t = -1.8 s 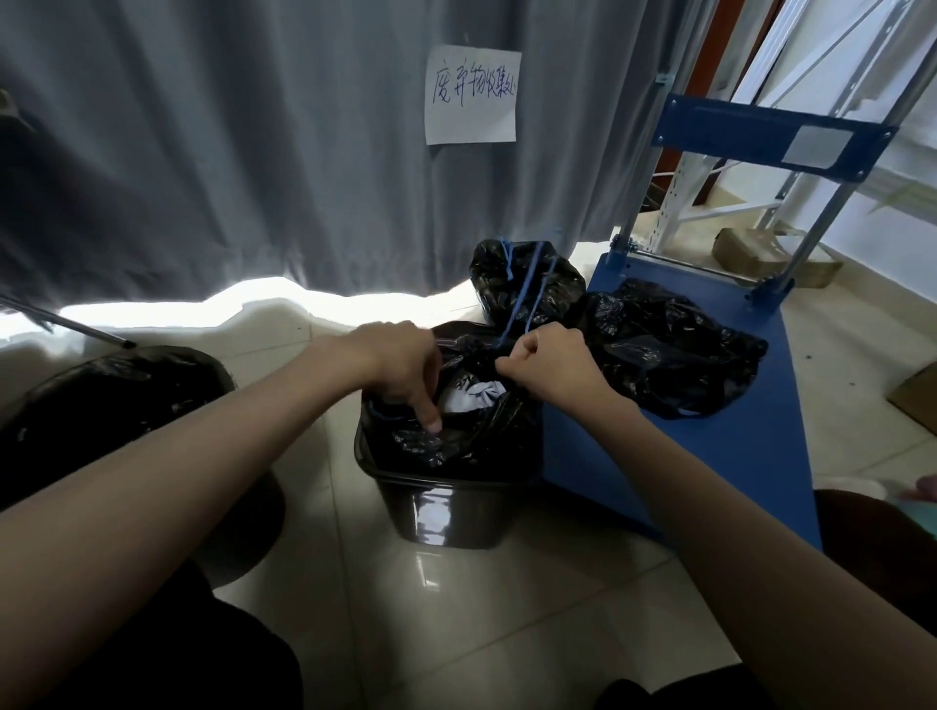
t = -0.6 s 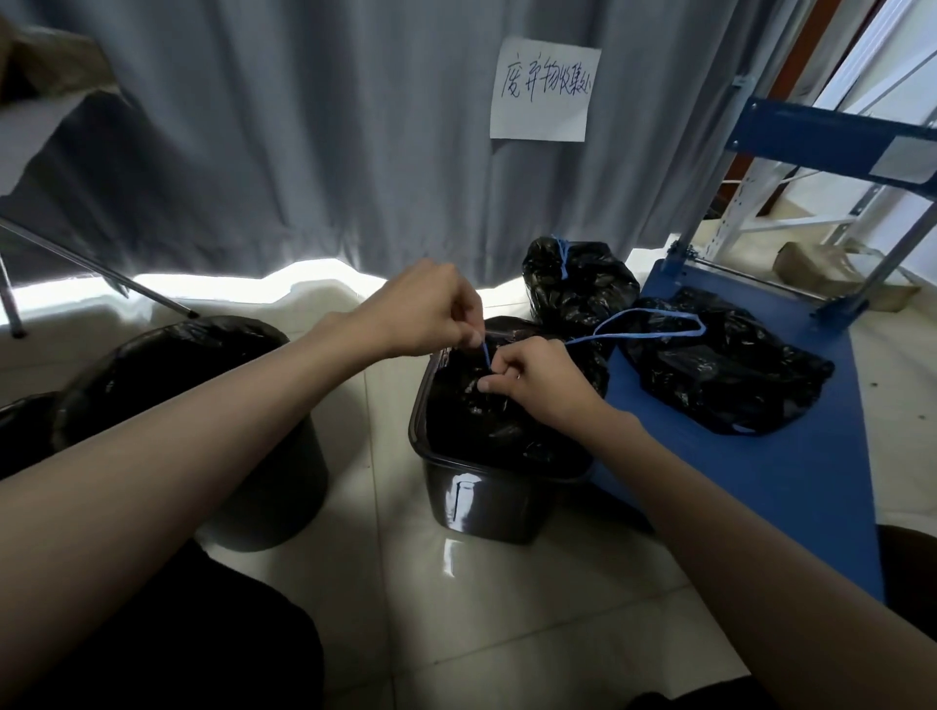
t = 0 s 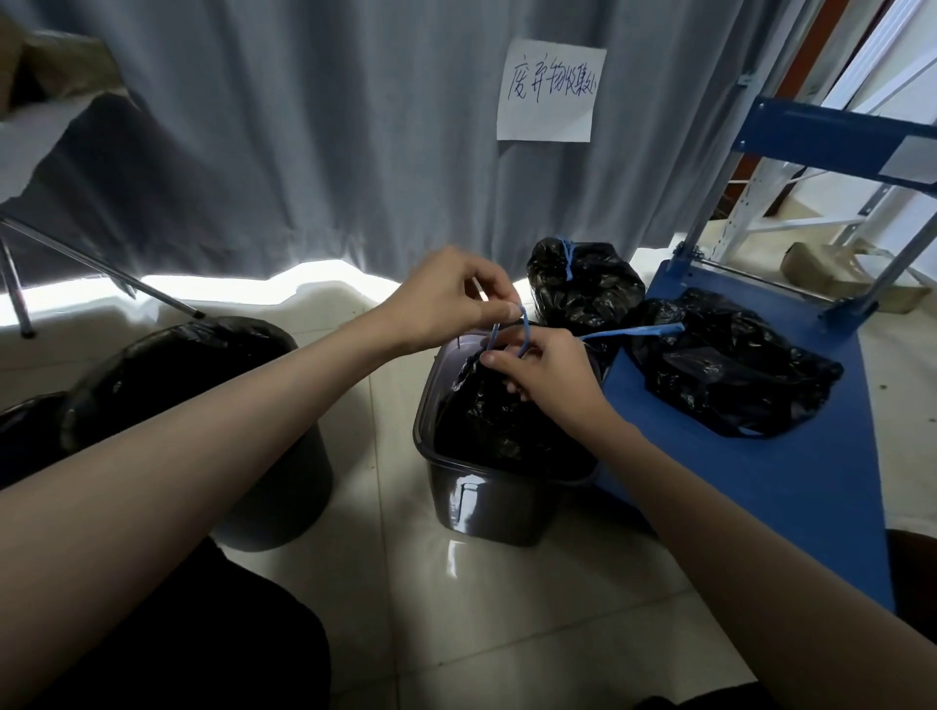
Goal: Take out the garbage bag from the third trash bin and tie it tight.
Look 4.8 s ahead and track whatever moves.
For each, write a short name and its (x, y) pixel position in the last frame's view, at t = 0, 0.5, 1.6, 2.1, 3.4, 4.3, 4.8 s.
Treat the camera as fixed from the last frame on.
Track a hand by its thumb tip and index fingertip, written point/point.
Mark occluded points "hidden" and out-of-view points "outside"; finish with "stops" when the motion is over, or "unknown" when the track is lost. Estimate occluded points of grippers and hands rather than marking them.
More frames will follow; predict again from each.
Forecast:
filled black garbage bag with blue drawstring: (501, 420) (512, 420) (523, 422) (509, 413) (512, 420) (521, 409) (520, 412)
left hand: (520, 310)/(516, 311) (476, 376)/(481, 372) (490, 424)/(470, 412) (528, 352)/(518, 346) (543, 373)/(525, 356) (547, 321)/(554, 313) (534, 349)/(526, 336)
right hand: (484, 354)/(487, 349) (507, 346)/(507, 355) (548, 323)/(542, 342) (517, 346)/(525, 340) (568, 346)/(567, 360) (536, 349)/(524, 348) (539, 335)/(530, 343)

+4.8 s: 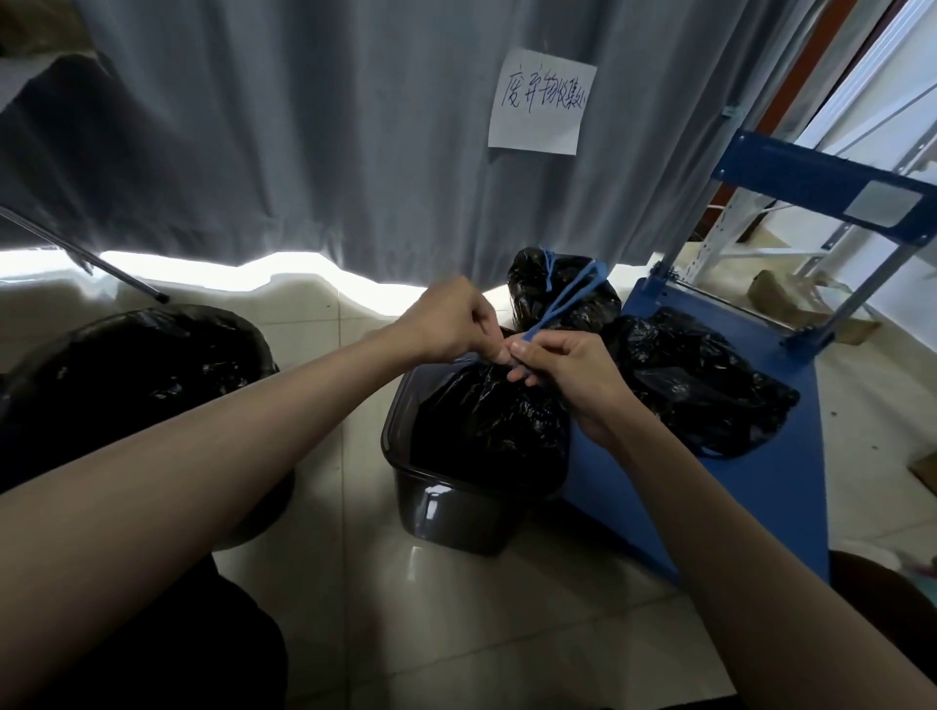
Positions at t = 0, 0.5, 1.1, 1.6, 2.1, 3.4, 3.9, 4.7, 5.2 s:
left hand: (509, 362)/(502, 348) (511, 374)/(499, 350) (528, 380)/(517, 357) (551, 369)/(517, 357) (551, 367)/(540, 364) (459, 372)/(444, 362) (468, 403)/(485, 389) (490, 353)/(499, 351) (505, 358)/(517, 358)
right hand: (515, 347)/(505, 355) (517, 341)/(514, 343) (521, 348)/(519, 354) (529, 335)/(527, 348) (532, 353)/(539, 358) (550, 436)/(557, 453) (520, 442)/(534, 415) (532, 355)/(522, 359) (507, 373)/(504, 375)

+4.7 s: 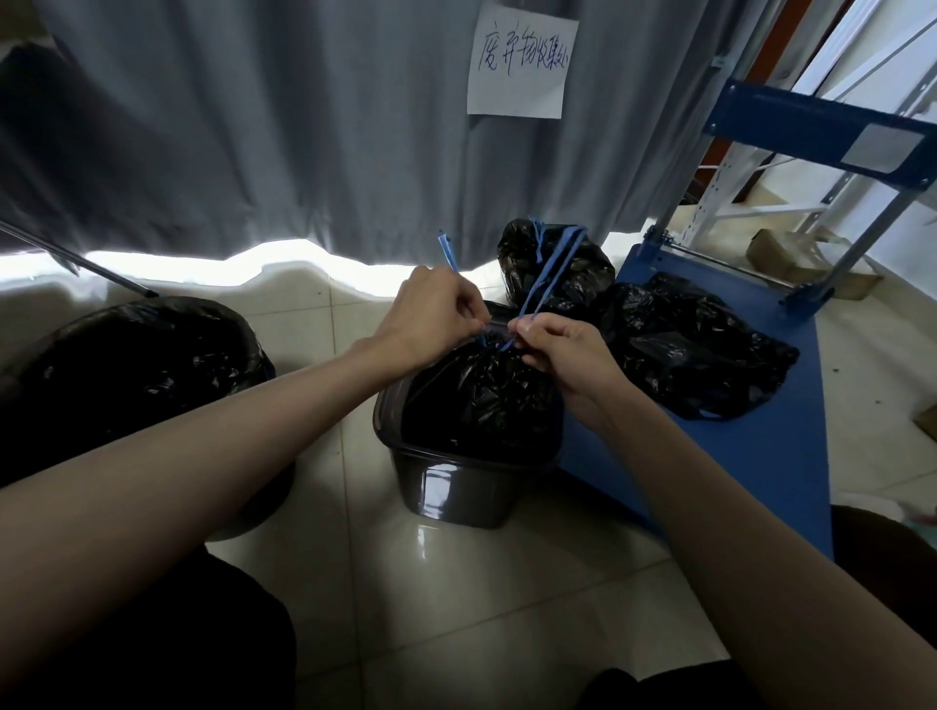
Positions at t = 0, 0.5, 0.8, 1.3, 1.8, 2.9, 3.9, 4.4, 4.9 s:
left hand: (476, 326)/(485, 323) (491, 330)/(503, 329) (509, 333)/(494, 319) (496, 357)/(480, 368) (497, 314)/(493, 323) (510, 353)/(499, 339) (501, 345)/(473, 306) (503, 331)/(502, 325) (517, 358)/(501, 350)
right hand: (520, 326)/(509, 330) (495, 346)/(493, 348) (510, 337)/(502, 341) (519, 323)/(512, 329) (515, 321)/(508, 325) (508, 324)/(504, 325) (509, 323)/(503, 331) (513, 322)/(510, 327) (522, 319)/(510, 336)

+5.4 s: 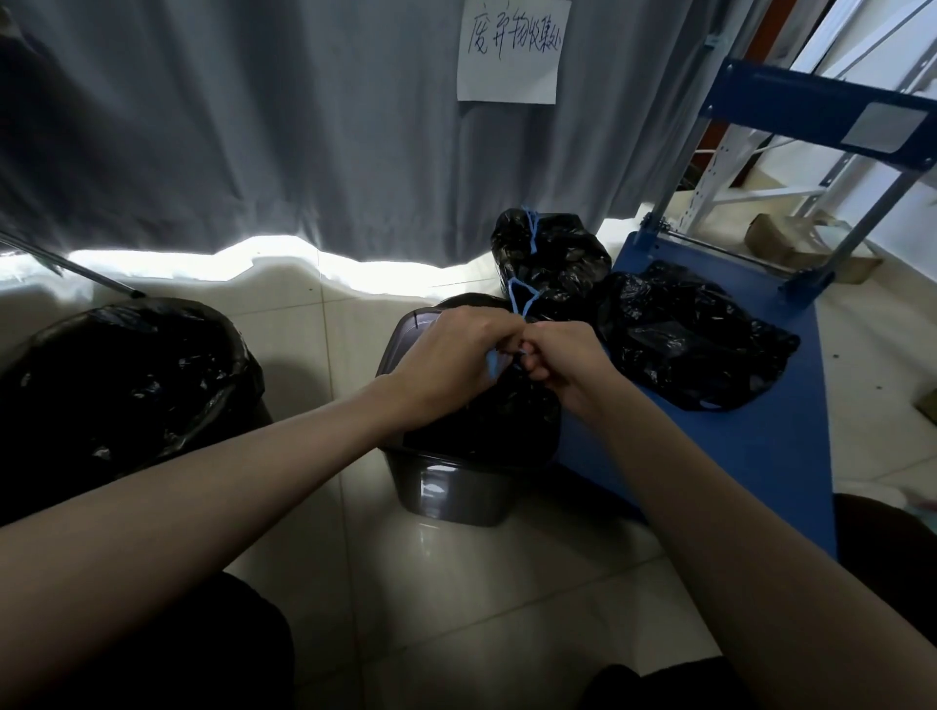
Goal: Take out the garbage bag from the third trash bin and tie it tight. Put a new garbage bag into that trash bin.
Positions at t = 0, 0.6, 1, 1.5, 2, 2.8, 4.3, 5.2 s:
filled black garbage bag with blue drawstring: (486, 419) (476, 402) (476, 400) (473, 404) (474, 404) (480, 406) (401, 131) (441, 266)
left hand: (505, 349)/(499, 354) (466, 341)/(467, 332) (486, 342)/(476, 330) (475, 317)/(464, 320) (478, 299)/(474, 300) (471, 361)/(478, 361) outside (456, 289)/(446, 255)
right hand: (517, 338)/(525, 345) (475, 342)/(495, 340) (489, 338)/(498, 345) (508, 379)/(513, 385) (503, 382)/(515, 345) (530, 349)/(524, 349) outside (488, 269)/(473, 242)

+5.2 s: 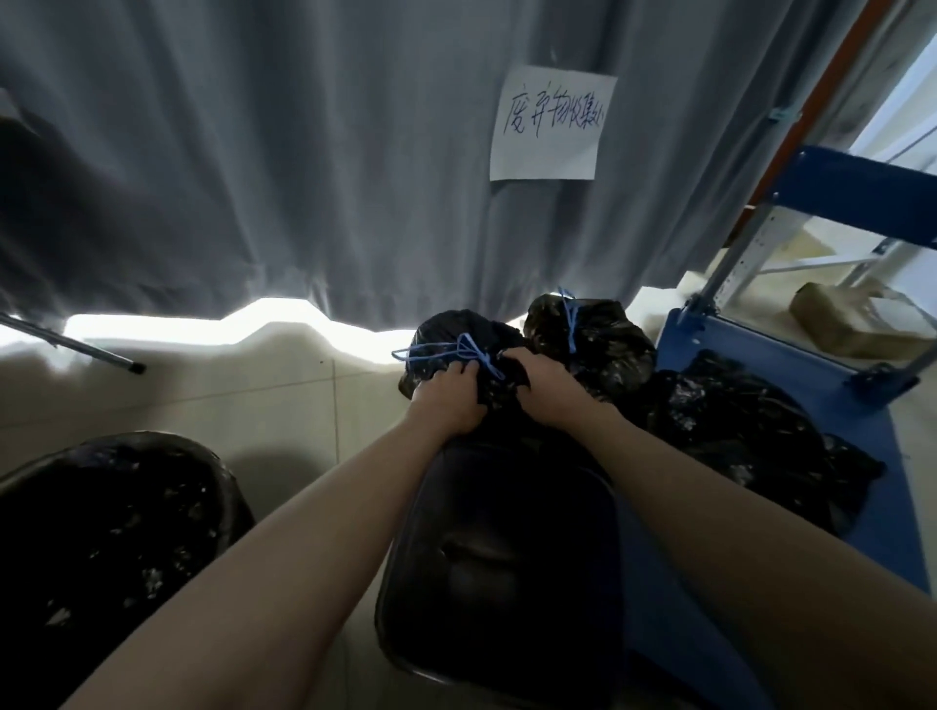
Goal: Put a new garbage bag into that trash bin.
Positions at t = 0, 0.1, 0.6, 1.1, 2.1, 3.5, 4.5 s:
empty black garbage bag: (754, 439) (754, 439) (762, 448) (729, 451) (563, 446) (514, 536) (502, 527)
left hand: (485, 407)/(474, 362) (489, 404)/(477, 366) (640, 438)/(624, 407) (692, 497)/(695, 472) (511, 350)/(551, 318) (484, 566)/(500, 534) (481, 585)/(493, 511)
right hand: (524, 388)/(505, 352) (533, 390)/(516, 352) (684, 458)/(681, 431) (714, 511)/(718, 481) (613, 451)/(601, 455) (520, 583)/(553, 586) (561, 550)/(562, 532)

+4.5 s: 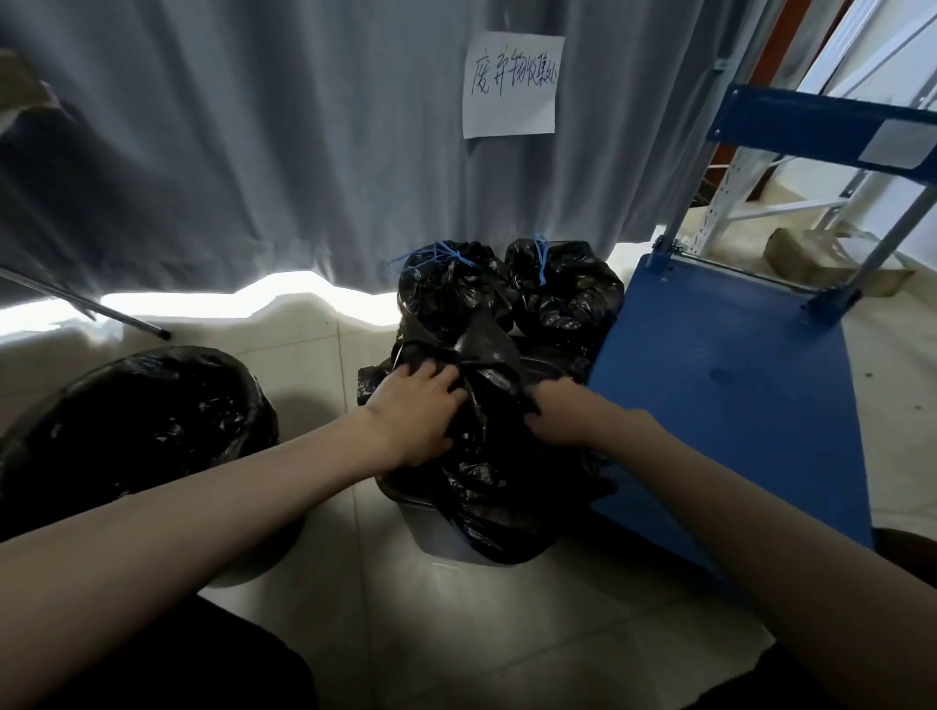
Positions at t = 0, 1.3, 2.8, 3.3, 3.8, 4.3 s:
empty black garbage bag: (490, 439) (495, 429) (477, 422) (472, 423) stops
left hand: (458, 438)/(467, 386) (432, 379)/(446, 336) (456, 511)/(445, 473) (423, 504)/(439, 482) (388, 507)/(401, 506) (382, 496)/(382, 511)
right hand: (525, 415)/(529, 408) (529, 398)/(537, 354) (527, 466)/(496, 471) (477, 483)/(495, 481) (469, 512)/(489, 500) (501, 511)/(500, 496)

